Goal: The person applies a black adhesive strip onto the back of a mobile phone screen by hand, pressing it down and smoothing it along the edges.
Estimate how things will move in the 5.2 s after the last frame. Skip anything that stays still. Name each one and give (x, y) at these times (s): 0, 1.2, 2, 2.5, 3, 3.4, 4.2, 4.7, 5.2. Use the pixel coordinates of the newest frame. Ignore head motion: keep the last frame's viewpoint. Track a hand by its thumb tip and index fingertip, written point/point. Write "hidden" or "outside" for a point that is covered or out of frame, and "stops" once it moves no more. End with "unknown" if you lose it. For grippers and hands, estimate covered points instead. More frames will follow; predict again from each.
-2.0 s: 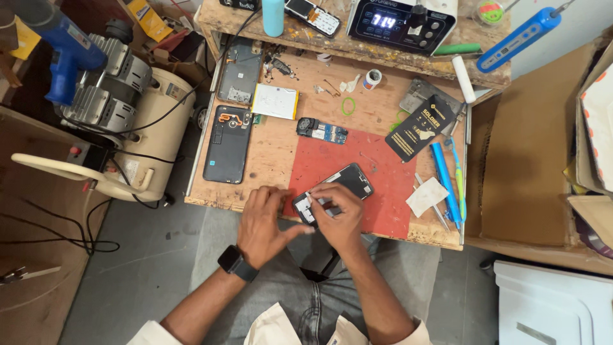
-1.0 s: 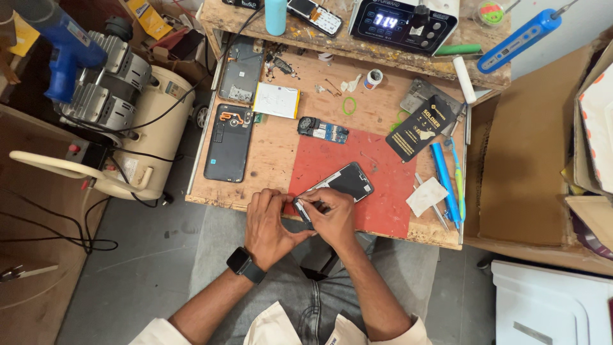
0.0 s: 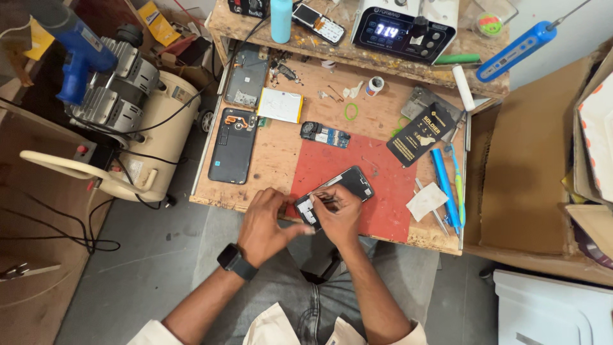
left hand: (307, 231)/(292, 200) (294, 208)/(290, 202) (306, 222)/(292, 202) (306, 222)/(291, 203) (303, 221)/(292, 203) (303, 222)/(291, 202) (299, 209)/(291, 203) stops
right hand: (312, 194)/(316, 194) (312, 190)/(316, 190) (304, 201)/(308, 199) (306, 199)/(311, 199) (301, 202)/(307, 202) (301, 199)/(306, 199) (313, 193)/(316, 193) stops

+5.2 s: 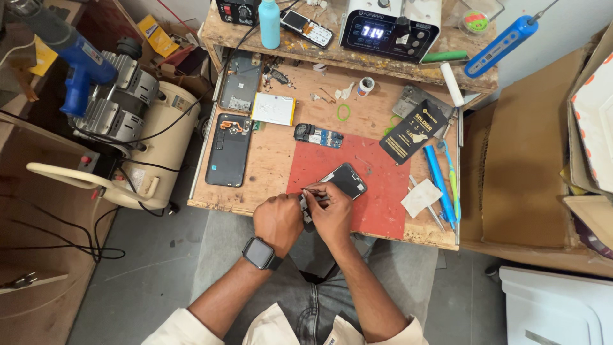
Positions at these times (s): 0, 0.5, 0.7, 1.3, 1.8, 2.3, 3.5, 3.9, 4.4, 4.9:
black and silver phone screen assembly: (328, 196) (328, 194) (329, 195) (342, 203) stops
thin dark strip: (313, 192) (314, 191) (317, 191) (338, 183) (323, 183) hidden (329, 177) (329, 177) (327, 178) (325, 181)
left hand: (294, 212)/(291, 209) (294, 209)/(285, 206) (298, 210)/(288, 195) (316, 220)/(309, 175) (313, 220)/(300, 189) (312, 220)/(303, 193) (306, 189)/(307, 186) (305, 186)/(300, 182) (307, 198)/(304, 193) (312, 213)/(295, 176)
right hand: (307, 190)/(309, 188) (307, 190)/(310, 188) (312, 188)/(315, 187) (331, 182)/(332, 178) (317, 183)/(320, 181) (313, 185)/(316, 185) (323, 176)/(326, 175) (323, 176)/(326, 174) (321, 178)/(323, 176) (318, 180)/(320, 176)

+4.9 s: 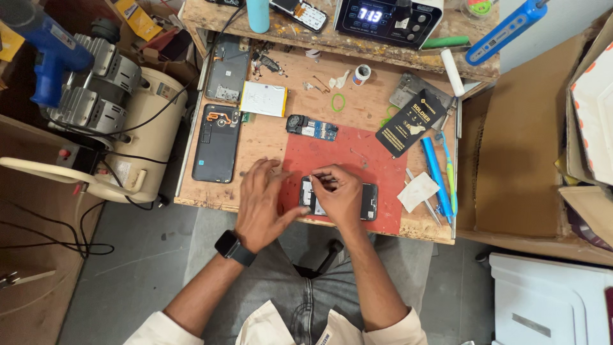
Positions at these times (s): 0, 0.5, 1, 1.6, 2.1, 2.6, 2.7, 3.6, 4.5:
thin dark strip: (319, 177) hidden hidden hidden hidden hidden hidden (341, 164) (355, 172)
left hand: (307, 211)/(288, 173) (308, 221)/(298, 180) (309, 220)/(298, 180) (308, 219)/(298, 180) (309, 219)/(298, 180) (307, 218)/(299, 179) (307, 218)/(299, 179) (299, 178)/(296, 175) (302, 194)/(284, 195)
right hand: (313, 176)/(315, 171) (307, 179)/(309, 175) (310, 175)/(314, 174) (307, 175)/(311, 175) (313, 175)/(317, 176) (308, 176)/(311, 175) (306, 179)/(308, 177) (339, 162)/(335, 157) (353, 169)/(353, 169)

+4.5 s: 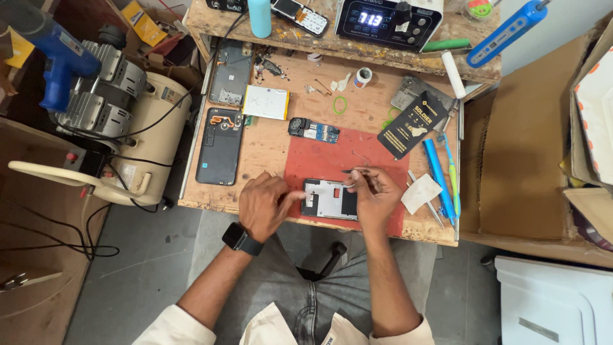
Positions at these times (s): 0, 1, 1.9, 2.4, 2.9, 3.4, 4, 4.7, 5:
thin dark strip: (355, 172) (333, 184) (334, 183) (334, 183) (348, 170) (337, 163) (337, 165) (338, 166) hidden
left hand: (304, 195)/(285, 196) (309, 220)/(306, 175) (310, 220)/(306, 174) (311, 222)/(307, 176) (304, 199)/(318, 165) (332, 232)/(333, 193) (331, 232)/(331, 194) (312, 233)/(332, 197) (314, 217)/(332, 194)
right hand: (353, 170)/(353, 170) (325, 180)/(331, 181) (320, 183)/(324, 183) (328, 177)/(332, 178) (343, 168)/(344, 165) (332, 161)/(336, 161) stops

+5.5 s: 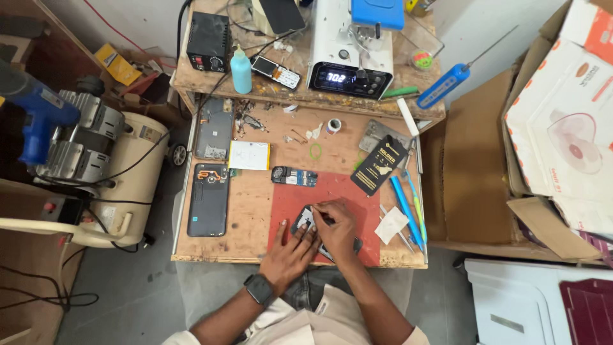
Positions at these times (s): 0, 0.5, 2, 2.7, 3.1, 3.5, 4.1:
left hand: (305, 256)/(318, 235) (315, 258)/(317, 232) (315, 262)/(313, 249) (318, 263)/(313, 251) (317, 261)/(314, 237) stops
right hand: (315, 210)/(318, 207) (310, 204)/(314, 206) (307, 206)/(311, 207) (300, 210)/(305, 213) (308, 200)/(313, 203) (301, 211)/(303, 212) (306, 208)/(309, 208)

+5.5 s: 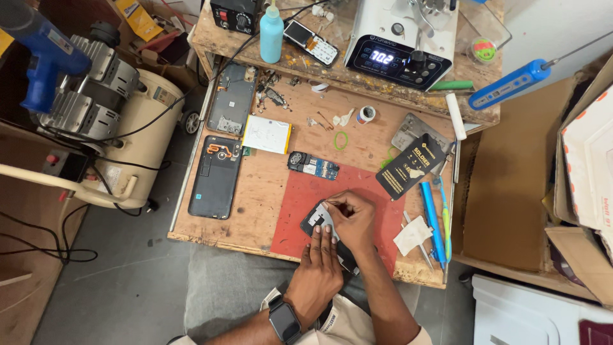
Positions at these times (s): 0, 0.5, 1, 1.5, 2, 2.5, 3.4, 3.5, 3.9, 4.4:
left hand: (327, 265)/(329, 237) (328, 266)/(326, 243) (327, 268)/(325, 245) (328, 268)/(327, 243) (328, 268)/(324, 248) (329, 271)/(327, 246) (328, 268)/(329, 238) stops
right hand: (327, 203)/(329, 202) (319, 210)/(322, 211) (321, 208)/(322, 210) (325, 203)/(329, 206) (322, 210)/(322, 211) (324, 223)/(323, 222) (328, 201)/(332, 203) (328, 202)/(331, 204) (325, 208)/(330, 210) (328, 201)/(334, 203)

